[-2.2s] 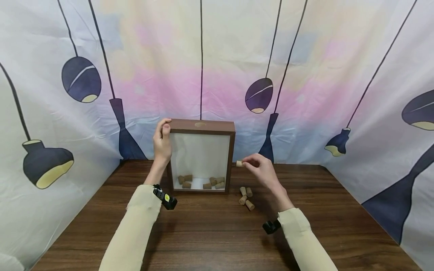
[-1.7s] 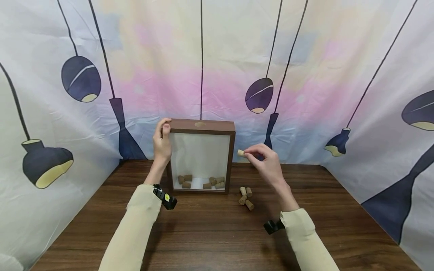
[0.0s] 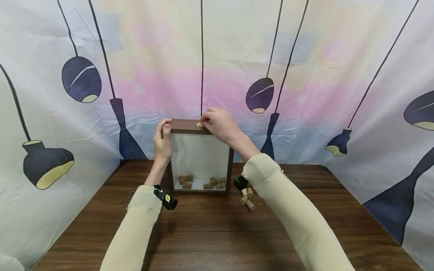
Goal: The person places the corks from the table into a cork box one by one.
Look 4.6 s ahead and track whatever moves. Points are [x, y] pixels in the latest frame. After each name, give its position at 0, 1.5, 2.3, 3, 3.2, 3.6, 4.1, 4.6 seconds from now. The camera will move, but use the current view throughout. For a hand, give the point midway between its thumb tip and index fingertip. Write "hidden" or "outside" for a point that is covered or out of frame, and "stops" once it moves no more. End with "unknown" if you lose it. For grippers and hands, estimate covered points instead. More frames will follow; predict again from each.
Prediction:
pale wine cork: [200, 125] [181, 180] stops
tan wine cork: hidden [250, 192] [250, 192] [249, 192] [250, 190] [247, 175] [247, 155] [246, 134]
right hand: [195, 122] [237, 157] [240, 183] [243, 191] [243, 189] [240, 173] [241, 154] [241, 132]

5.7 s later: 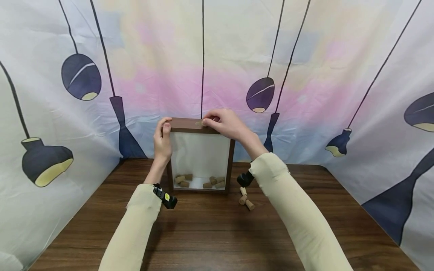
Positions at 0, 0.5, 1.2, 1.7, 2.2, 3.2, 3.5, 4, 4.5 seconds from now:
tan wine cork: [205, 123] [202, 120] [192, 181] stops
pale wine cork: [243, 191] [243, 191] [243, 191] [243, 191] [243, 191] [247, 186] [246, 175] [246, 148] [232, 127]
right hand: [197, 122] [195, 114] [210, 118] [235, 146] [235, 177] [240, 185] [239, 174] [239, 148] [226, 128]

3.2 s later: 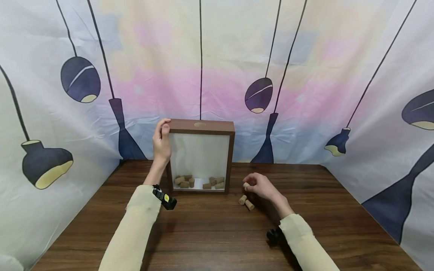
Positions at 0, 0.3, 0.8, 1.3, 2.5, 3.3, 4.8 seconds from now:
pale wine cork: [246, 186] [245, 175] [245, 148] [230, 127] [200, 139] [194, 183] [194, 183]
right hand: [239, 186] [239, 174] [238, 148] [224, 128] [191, 122] [229, 141] [235, 201]

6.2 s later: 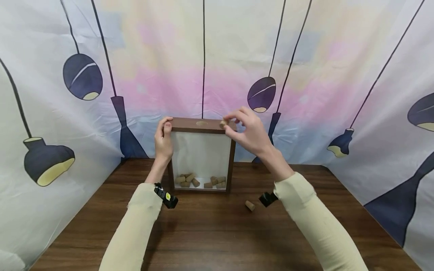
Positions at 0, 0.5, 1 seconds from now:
tan wine cork: [224, 123] [199, 119] [196, 121]
right hand: [220, 124] [191, 119] [191, 120]

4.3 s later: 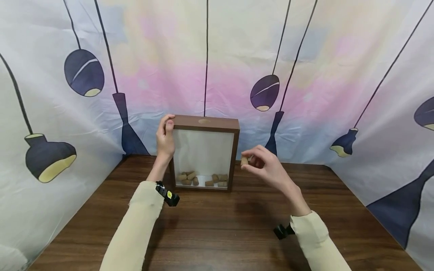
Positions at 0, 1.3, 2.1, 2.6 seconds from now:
brown wine cork: [244, 162] [201, 121] [202, 120] [208, 167]
right hand: [237, 162] [192, 119] [192, 121] [200, 115]

